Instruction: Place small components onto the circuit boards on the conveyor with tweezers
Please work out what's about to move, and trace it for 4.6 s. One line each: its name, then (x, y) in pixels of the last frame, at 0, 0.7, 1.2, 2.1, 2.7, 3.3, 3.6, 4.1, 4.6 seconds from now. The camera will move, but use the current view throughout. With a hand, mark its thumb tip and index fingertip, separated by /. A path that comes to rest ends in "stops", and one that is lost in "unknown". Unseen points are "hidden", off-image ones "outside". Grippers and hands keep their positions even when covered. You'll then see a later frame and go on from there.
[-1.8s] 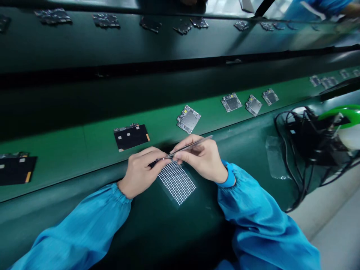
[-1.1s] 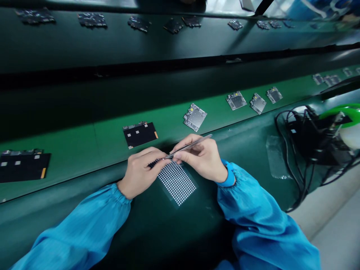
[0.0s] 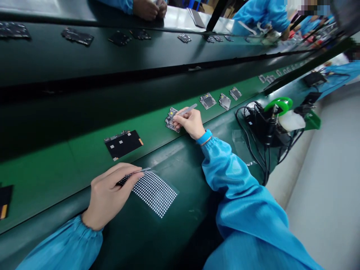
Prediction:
metal tweezers: (184, 112) (200, 110) (144, 121) outside outside hidden outside (68, 229) (87, 177)
clear sheet of small white dot components: (154, 191) (154, 192) (97, 243) outside outside outside outside (55, 258) (67, 235)
circuit board with black back: (124, 144) (124, 144) (136, 130) (135, 135) stops
left hand: (141, 173)/(142, 173) (142, 171)/(144, 171) (72, 231)/(74, 227) outside outside outside outside (41, 231)/(45, 221) (54, 208)/(57, 206)
right hand: (171, 116)/(177, 116) (183, 110)/(182, 108) (133, 141)/(128, 125) outside outside unknown

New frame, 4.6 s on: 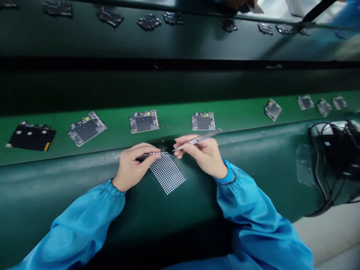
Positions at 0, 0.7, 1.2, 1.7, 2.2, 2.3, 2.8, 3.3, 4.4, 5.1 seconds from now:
metal tweezers: (197, 140) (176, 144) (165, 144) (217, 114) (216, 109) (216, 108) (221, 110) (226, 111) (187, 126) (168, 139)
clear sheet of small white dot components: (166, 173) (155, 174) (147, 175) (143, 177) (148, 174) (148, 175) (147, 175) (147, 175) (149, 173) (148, 172)
left hand: (159, 153)/(160, 152) (148, 155)/(149, 153) (140, 156)/(141, 155) (132, 159)/(133, 157) (141, 155)/(143, 152) (140, 156)/(141, 153) (139, 154)/(140, 152) (137, 155)/(140, 152) (144, 150)/(146, 149) (146, 151)/(147, 150)
right hand: (184, 144)/(178, 144) (159, 151)/(162, 153) (147, 151)/(152, 152) (201, 115)/(207, 116) (201, 109)/(211, 110) (200, 110)/(211, 110) (205, 112)/(212, 113) (210, 111)/(217, 112) (179, 127)/(171, 131) (154, 144)/(154, 149)

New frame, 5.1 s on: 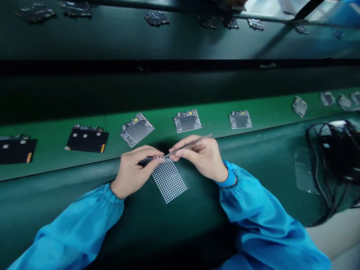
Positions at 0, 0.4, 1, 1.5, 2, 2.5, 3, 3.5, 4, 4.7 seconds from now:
metal tweezers: (188, 146) (205, 111) (209, 107) (214, 109) (201, 130) (186, 143) (186, 113) (188, 111) (195, 115) (176, 122)
clear sheet of small white dot components: (168, 179) (168, 180) (167, 182) (167, 181) (169, 180) (168, 179) (169, 180) (168, 180) (168, 180) (141, 197)
circuit board with black back: (87, 140) (87, 140) (87, 140) (87, 140) (87, 140) (87, 140) (87, 140) (87, 140) (87, 140) (154, 125)
left hand: (163, 157)/(164, 156) (161, 158)/(162, 158) (159, 160)/(160, 159) (159, 160)/(159, 159) (161, 157)/(162, 157) (164, 157)/(163, 156) (163, 156)/(164, 155) (163, 157)/(164, 156) (162, 158)/(163, 156) (131, 179)/(131, 177)
right hand: (174, 151)/(174, 157) (194, 111)/(196, 112) (195, 109)/(199, 109) (201, 111)/(204, 111) (187, 133)/(190, 130) (171, 150)/(173, 150) (172, 116)/(177, 116) (173, 115)/(178, 116) (179, 118)/(183, 118) (165, 132)/(165, 117)

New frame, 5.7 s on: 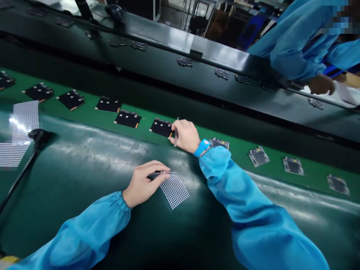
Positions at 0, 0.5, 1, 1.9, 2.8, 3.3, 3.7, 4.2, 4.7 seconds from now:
metal tweezers: (176, 133) (207, 121) (250, 170) (249, 170) (255, 149) (267, 155) (250, 168) (252, 167) (239, 143)
clear sheet of small white dot components: (173, 189) (173, 185) (220, 190) (225, 191) stops
circuit board with black back: (162, 127) (154, 131) stops
left hand: (168, 173)/(169, 172) (168, 165)/(169, 165) (219, 172)/(219, 171) (223, 173)/(221, 172) (219, 173)/(220, 173) (220, 172)/(220, 172) (223, 172)/(222, 172) stops
right hand: (171, 138)/(173, 130) (190, 116)/(179, 115) (241, 170)/(237, 168) (238, 170)/(234, 169) (245, 146)/(244, 149) (253, 151)/(252, 151) (237, 169)/(235, 168) (240, 167)/(237, 168) (229, 141)/(228, 143)

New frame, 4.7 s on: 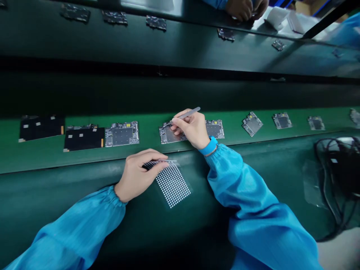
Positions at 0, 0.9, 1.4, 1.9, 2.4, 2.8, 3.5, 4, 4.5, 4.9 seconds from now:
metal tweezers: (183, 116) (199, 132) (195, 150) (190, 130) (166, 111) (168, 113) (158, 131) (140, 124) (128, 111) (97, 135)
clear sheet of small white dot components: (172, 184) (173, 183) (171, 183) (170, 183) (153, 185) (151, 185) (147, 186) (122, 201) (97, 210) (72, 217)
circuit board with black back: (84, 139) (84, 139) (84, 139) (84, 139) (84, 139) (84, 139) (84, 139) (128, 133) (101, 142) (101, 142)
circuit board with black back: (42, 127) (42, 127) (42, 127) (42, 127) (42, 127) (42, 127) (42, 127) (42, 127) (94, 121) (116, 128)
circuit board with black back: hidden (12, 139) (12, 139) (12, 139) (12, 139) (12, 139) (12, 139) (12, 139) (12, 139) (56, 127)
left hand: (167, 161)/(168, 159) (167, 162)/(166, 160) (165, 161)/(166, 160) (164, 163)/(164, 161) (140, 165)/(140, 162) (138, 166)/(139, 162) (135, 167)/(135, 164) (105, 185)/(106, 181) (81, 192)/(82, 189) (54, 201)/(57, 198)
right hand: (170, 117)/(174, 120) (184, 134)/(184, 134) (181, 154)/(183, 158) (174, 134)/(177, 132) (151, 114)/(158, 115) (154, 116)/(161, 116) (149, 132)/(148, 126) (138, 137)/(131, 121) (124, 121)/(117, 106) (90, 132)/(88, 126)

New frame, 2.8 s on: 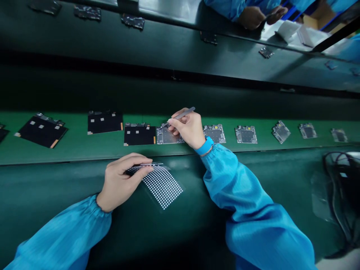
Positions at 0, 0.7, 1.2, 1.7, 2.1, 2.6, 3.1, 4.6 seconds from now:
metal tweezers: (181, 116) (172, 133) (155, 125) (144, 112) (110, 132) (92, 125) (62, 114) (196, 158)
clear sheet of small white dot components: (163, 186) (159, 186) (134, 199) (110, 207) (86, 211) (84, 208) (94, 207) (172, 191)
circuit board with black back: (140, 135) (140, 135) (148, 133) (125, 140) stops
circuit board with black back: (105, 122) (105, 122) (105, 122) (120, 119) (132, 126) (142, 131) (148, 135) (148, 135)
circuit board with black back: (42, 131) (42, 131) (42, 131) (42, 131) (75, 122) (92, 115) (101, 131) (101, 131)
left hand: (150, 165)/(151, 162) (148, 167)/(148, 163) (119, 182)/(119, 179) (95, 188)/(97, 185) (70, 194)/(73, 191) (69, 190)/(72, 187) (76, 187)/(79, 183) (167, 169)/(168, 168)
right hand: (167, 118)/(173, 119) (163, 134)/(162, 128) (152, 137)/(147, 122) (138, 121)/(134, 106) (104, 129)/(103, 123) (99, 129)/(103, 119) (58, 119)/(49, 107) (179, 165)/(182, 165)

